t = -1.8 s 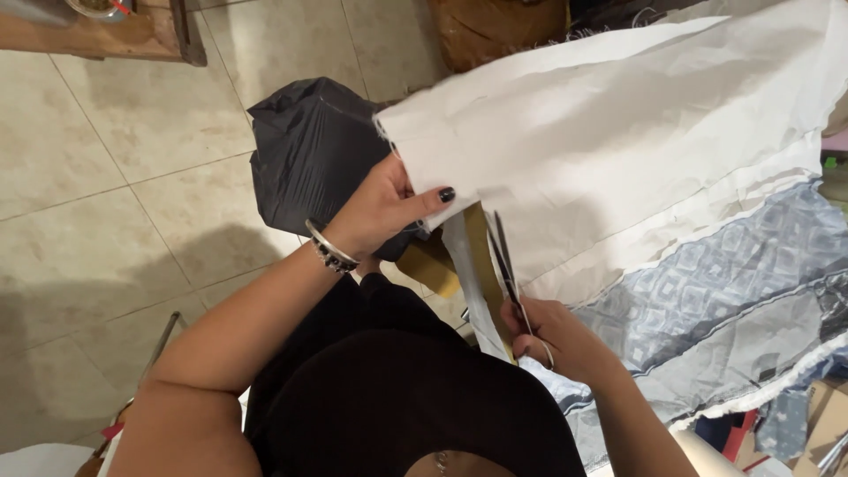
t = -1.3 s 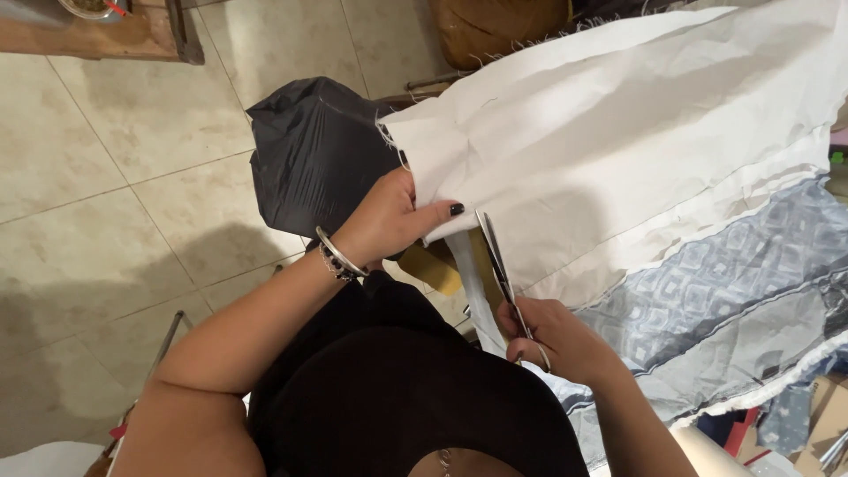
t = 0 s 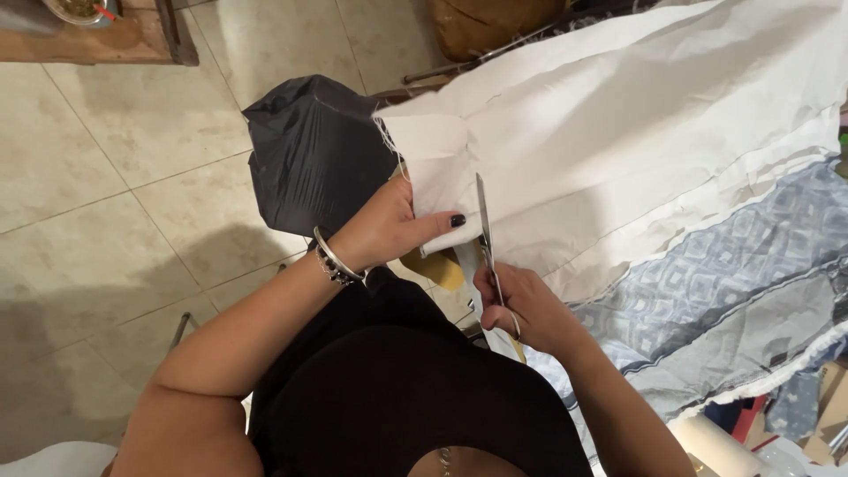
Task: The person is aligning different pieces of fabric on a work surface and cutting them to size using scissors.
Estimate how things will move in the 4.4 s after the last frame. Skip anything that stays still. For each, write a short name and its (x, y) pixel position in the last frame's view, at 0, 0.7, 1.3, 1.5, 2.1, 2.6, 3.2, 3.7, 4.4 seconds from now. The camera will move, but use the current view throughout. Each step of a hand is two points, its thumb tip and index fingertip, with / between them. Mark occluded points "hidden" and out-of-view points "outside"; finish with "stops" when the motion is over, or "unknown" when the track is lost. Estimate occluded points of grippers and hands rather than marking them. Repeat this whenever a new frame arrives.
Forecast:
metal scissors: (489, 254) (480, 243) (476, 236) (473, 231) (468, 239) (455, 200) (449, 190) (433, 165) (542, 292)
white and blue patchwork fabric: (669, 219) (670, 211) (672, 217) (672, 224) (668, 238) (662, 231) (665, 228) (659, 224) (618, 352)
narrow fabric offcut strip: (444, 205) (435, 206) (435, 213) (419, 177) (410, 146) (412, 146) (405, 150) (394, 166) (365, 189)
left hand: (456, 214)/(457, 188) (454, 227)/(457, 197) (450, 244)/(454, 205) (398, 142)/(408, 141) (406, 112)/(420, 136) (409, 129)/(427, 131) (402, 135)/(425, 137) (392, 159)/(415, 172) (384, 219)/(382, 209)
right hand: (482, 326)/(487, 300) (467, 306)/(479, 294) (457, 298)/(475, 290) (452, 295)/(474, 285) (451, 302)/(467, 295) (429, 262)/(444, 255) (422, 249)/(442, 243) (412, 234)/(436, 236) (520, 362)/(505, 338)

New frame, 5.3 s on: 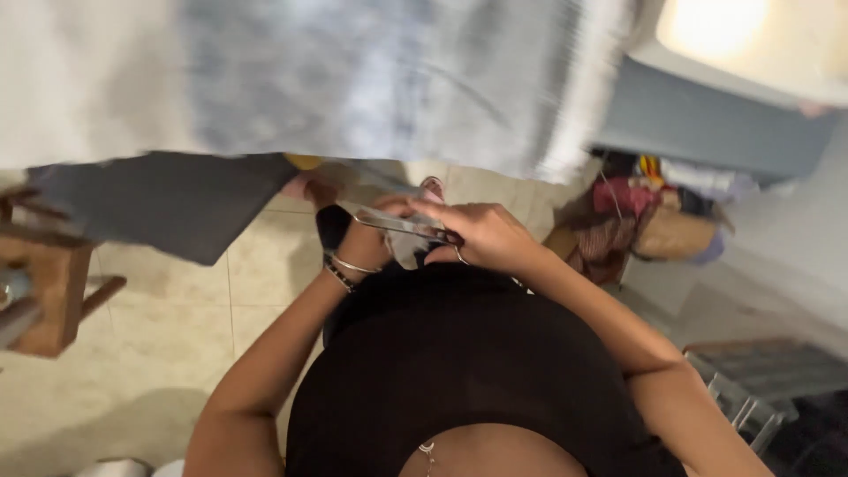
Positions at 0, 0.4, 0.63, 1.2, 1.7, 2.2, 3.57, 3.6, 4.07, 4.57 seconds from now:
metal scissors: (421, 231) (563, 234) (544, 262) (485, 282) (439, 268) (464, 282) (658, 181) (651, 176) (666, 91) (697, 117)
white and blue patchwork fabric: (225, 73) (225, 73) (225, 73) (225, 73) (225, 73) (225, 73) (225, 73) (225, 73) outside (221, 34)
narrow fabric offcut strip: (404, 242) (549, 252) (522, 272) (431, 242) hidden hidden hidden hidden hidden hidden
left hand: (411, 228)/(420, 211) (543, 253)/(554, 245) (508, 275)/(533, 245) (420, 239)/(428, 238) (448, 11)/outside (415, 222)/(426, 218) (117, 221)/(79, 218) (72, 216)/(25, 222) outside outside
right hand: (426, 263)/(415, 201) (539, 257)/(553, 239) (521, 284)/(529, 269) (470, 281)/(478, 270) (428, 268)/(428, 259) (450, 282)/(454, 271) (580, 204)/(608, 181) (572, 202)/(602, 173) (580, 123)/(603, 131) (650, 84)/(683, 108)

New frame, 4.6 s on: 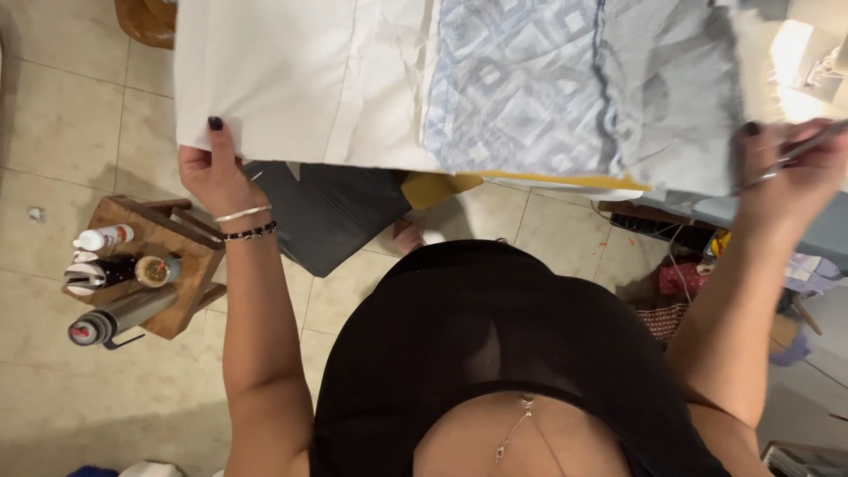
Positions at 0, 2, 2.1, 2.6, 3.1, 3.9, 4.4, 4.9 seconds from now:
metal scissors: (802, 150) hidden hidden (763, 139) (761, 158) (681, 180) (781, 175) (719, 107)
white and blue patchwork fabric: (444, 80) (489, 38) (487, 31) (479, 2) outside outside outside outside
left hand: (213, 122)/(215, 136) (234, 85)/(236, 95) (231, 80)/(229, 109) (206, 132)/(199, 141) (531, 136)/(550, 71) (601, 134)/(630, 80) (599, 154)/(640, 96) (279, 40)/outside
right hand: (761, 127)/(790, 143) (728, 93)/(749, 96) (719, 112)/(741, 115) (706, 150)/(733, 160) (693, 163)/(722, 173) (656, 170)/(675, 162) (724, 145)/(760, 159) (678, 143)/(694, 136)

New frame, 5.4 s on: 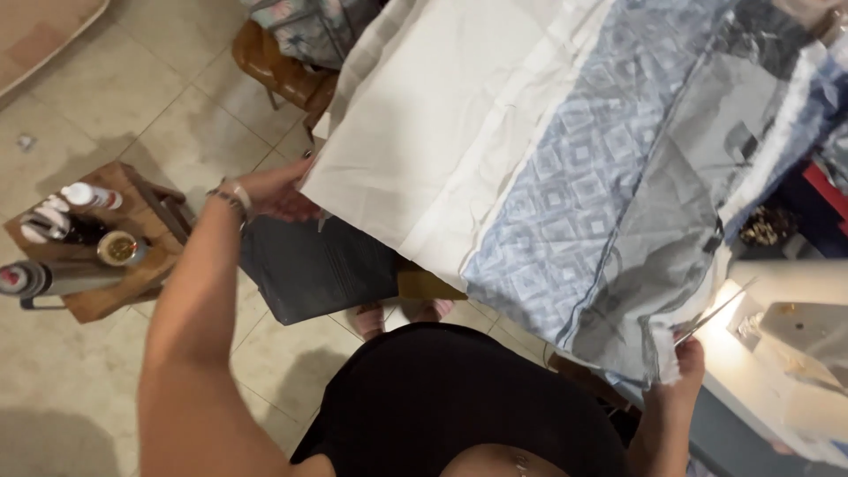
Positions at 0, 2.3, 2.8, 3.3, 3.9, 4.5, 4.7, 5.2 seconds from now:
metal scissors: (700, 322) hidden hidden hidden (719, 185) (638, 391) (657, 406) (823, 421)
white and blue patchwork fabric: (550, 166) hidden (663, 105) (615, 153) (604, 174) (563, 269) (572, 270) (611, 261)

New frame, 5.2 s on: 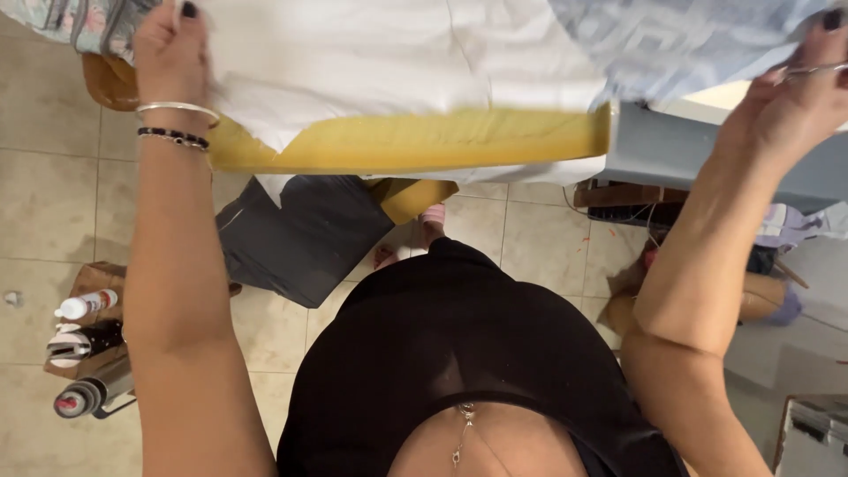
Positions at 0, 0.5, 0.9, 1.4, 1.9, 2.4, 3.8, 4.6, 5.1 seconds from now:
metal scissors: (819, 68) (733, 246) (658, 249) (659, 242) (628, 247) (707, 192) outside outside hidden
white and blue patchwork fabric: (530, 46) (473, 32) (460, 45) (453, 57) (458, 55) (465, 52) (454, 18) (458, 33) (461, 24)
left hand: (194, 7)/(190, 46) (156, 54)/(159, 76) (202, 112)/(177, 133) (218, 169)/(230, 156) (235, 208)/(224, 216) (200, 171)/(169, 159) outside outside outside
right hand: (817, 39)/(827, 47) (654, 223)/(678, 239) (601, 242)/(617, 255) (620, 231)/(637, 250) (615, 244)/(629, 257) (661, 193)/(681, 198) outside outside outside

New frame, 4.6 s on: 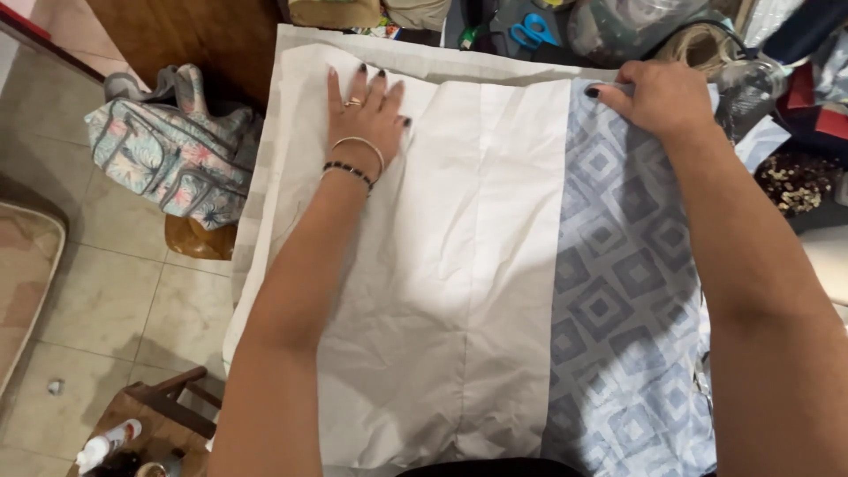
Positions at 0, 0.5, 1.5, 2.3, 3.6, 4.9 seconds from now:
white and blue patchwork fabric: (510, 272) (514, 270) (486, 263) (489, 251) (411, 308) (348, 371)
thin off-white lining sheet: (384, 56) (384, 56) (384, 56) (384, 56) (384, 56) (318, 238)
left hand: (396, 111)/(388, 81) (344, 86)/(309, 64) (292, 291)/(274, 245) (267, 285)/(275, 260) (258, 415)/(263, 366) (252, 361)/(263, 365)
right hand: (598, 91)/(625, 88) (616, 89)/(634, 99) (631, 80)/(650, 82) (646, 64)/(689, 69) (261, 356)/(236, 288) (264, 345)/(241, 297)

